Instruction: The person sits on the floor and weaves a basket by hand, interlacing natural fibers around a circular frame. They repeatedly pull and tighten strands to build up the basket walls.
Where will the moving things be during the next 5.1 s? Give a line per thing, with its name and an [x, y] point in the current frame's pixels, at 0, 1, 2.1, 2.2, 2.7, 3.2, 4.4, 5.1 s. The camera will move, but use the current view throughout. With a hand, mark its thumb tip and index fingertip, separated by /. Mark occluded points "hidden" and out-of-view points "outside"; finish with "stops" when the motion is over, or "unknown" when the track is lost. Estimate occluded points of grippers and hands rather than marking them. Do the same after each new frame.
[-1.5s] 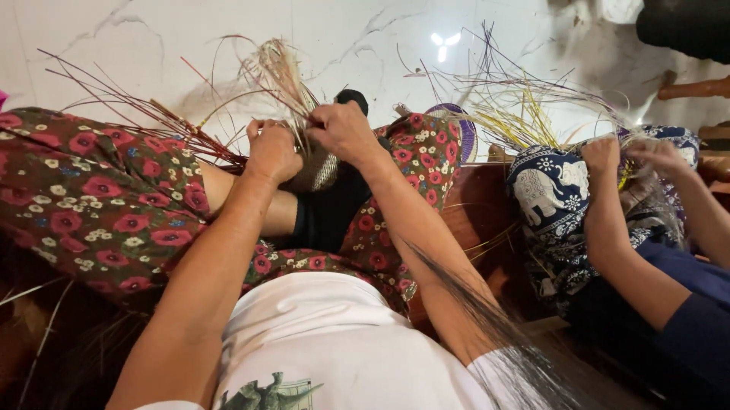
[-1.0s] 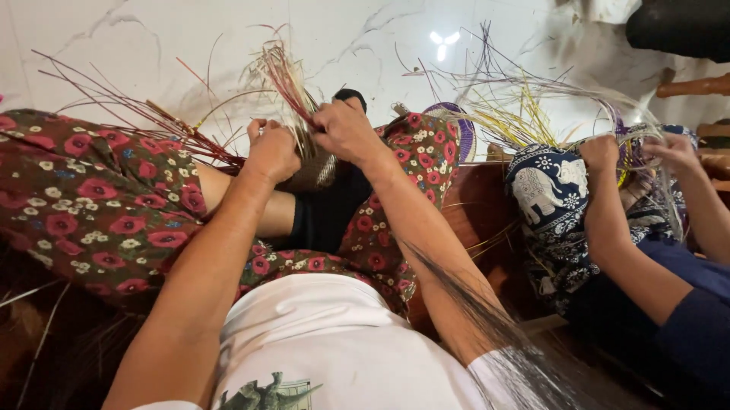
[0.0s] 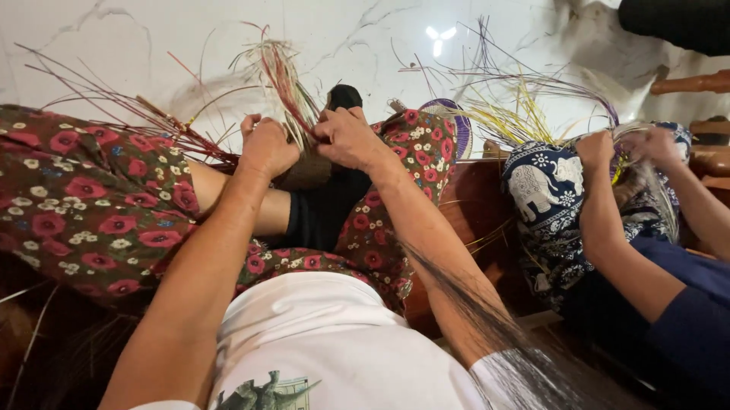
left hand: [289, 144]/[284, 148] [290, 150]/[292, 147] [301, 142]/[296, 150] [302, 138]/[297, 147] [293, 141]/[287, 146] [292, 149]/[298, 151] [300, 151]/[299, 151] [298, 147]/[303, 145]
right hand: [316, 152]/[326, 147] [316, 132]/[327, 134] [311, 139]/[320, 139] [312, 137]/[317, 138] [317, 139]/[324, 144] [305, 120]/[311, 123] [316, 127]/[323, 129] [313, 124]/[319, 126]

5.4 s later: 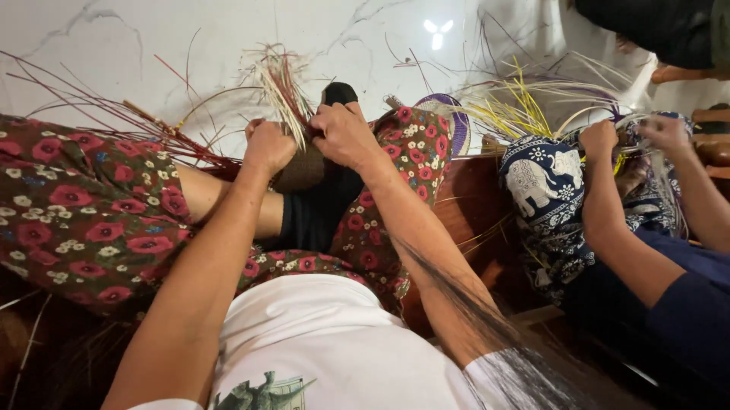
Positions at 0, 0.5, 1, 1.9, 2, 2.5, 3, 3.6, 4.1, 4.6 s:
left hand: [292, 141]/[292, 141] [301, 144]/[298, 145] [301, 150]/[300, 152] [302, 144]/[298, 141] [308, 144]/[299, 143] [301, 140]/[294, 144] [306, 147]/[304, 147] [307, 135]/[303, 146] [303, 145]/[306, 144] [307, 142]/[303, 147]
right hand: [316, 140]/[322, 139] [315, 129]/[325, 129] [318, 135]/[324, 130] [314, 134]/[324, 133] [311, 124]/[317, 123] [310, 134]/[321, 137] [332, 152]/[332, 141] [311, 138]/[324, 129] [317, 130]/[327, 126] [327, 142]/[335, 139]

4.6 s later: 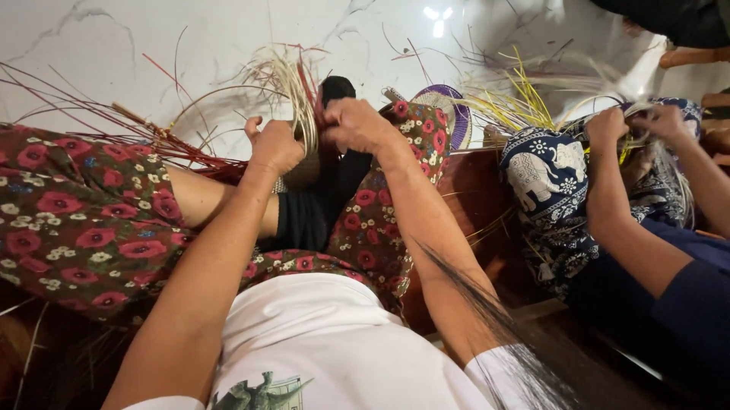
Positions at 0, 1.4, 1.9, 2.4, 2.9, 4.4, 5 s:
right hand: [322, 138]/[330, 135] [320, 152]/[321, 144] [321, 123]/[332, 122] [318, 126]/[326, 121] [322, 130]/[329, 128] [323, 132]/[318, 125] [325, 139]/[321, 133]

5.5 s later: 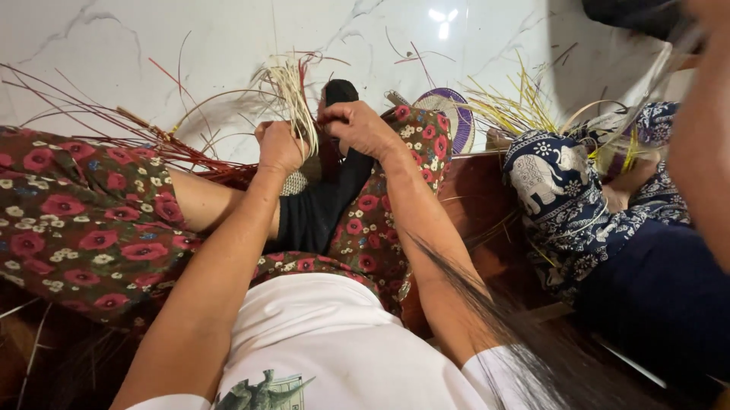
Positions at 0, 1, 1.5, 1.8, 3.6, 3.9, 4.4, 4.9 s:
left hand: [302, 137]/[301, 145] [306, 140]/[306, 143] [310, 130]/[309, 134] [294, 130]/[299, 132] outside [262, 13]/outside [304, 111]/[297, 108] [312, 130]/[317, 117]
right hand: [323, 126]/[317, 120] [315, 115]/[314, 113] [283, 141]/[320, 141] [295, 146]/[319, 146] [450, 235]/[454, 236] [480, 221]/[512, 205] [327, 127]/[323, 120] [303, 122]/[304, 122]

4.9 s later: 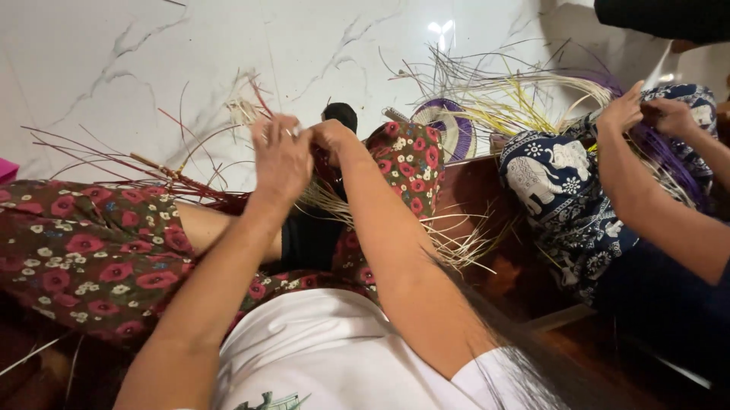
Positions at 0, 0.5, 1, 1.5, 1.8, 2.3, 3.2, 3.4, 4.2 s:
left hand: [307, 150]/[311, 137] [333, 183]/[342, 174] [319, 160]/[315, 152] [317, 157]/[309, 157] [303, 145]/[298, 150] [321, 160]/[315, 155] [317, 158]/[303, 149] [325, 156]/[313, 155] [315, 154]/[302, 150]
right hand: [302, 142]/[304, 142] [405, 64]/[415, 61] [310, 151]/[314, 151] [297, 145]/[293, 146] [318, 145]/[319, 152] [426, 64]/[422, 62] [355, 95]/[352, 97] [411, 66]/[401, 77] [357, 95]/[348, 96]

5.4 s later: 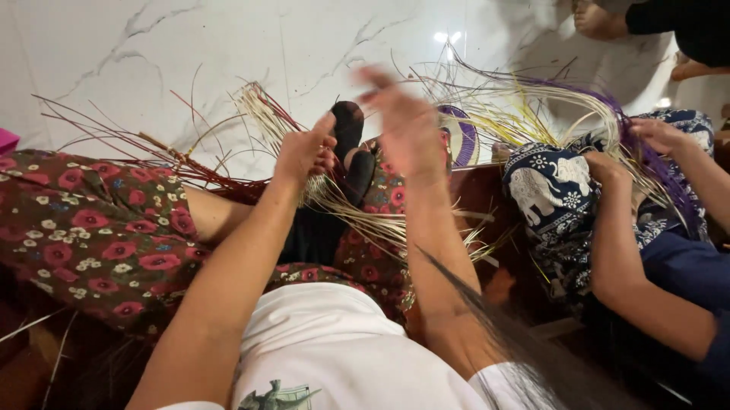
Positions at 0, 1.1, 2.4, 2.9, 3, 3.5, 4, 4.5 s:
partly woven basket with cream and red fibers: [317, 179] [305, 184] [312, 180] [313, 179] [314, 180] [306, 178] [297, 182] [296, 177]
left hand: [332, 123]/[333, 145] [269, 162]/[278, 161] [224, 198]/[226, 194] unknown
right hand: [395, 97]/[376, 88] [321, 148]/[322, 146] [327, 144]/[325, 145] [329, 142]/[327, 147] [330, 142]/[328, 147] [335, 151]/[329, 140] [241, 78]/[242, 74] [282, 174]/[299, 163]

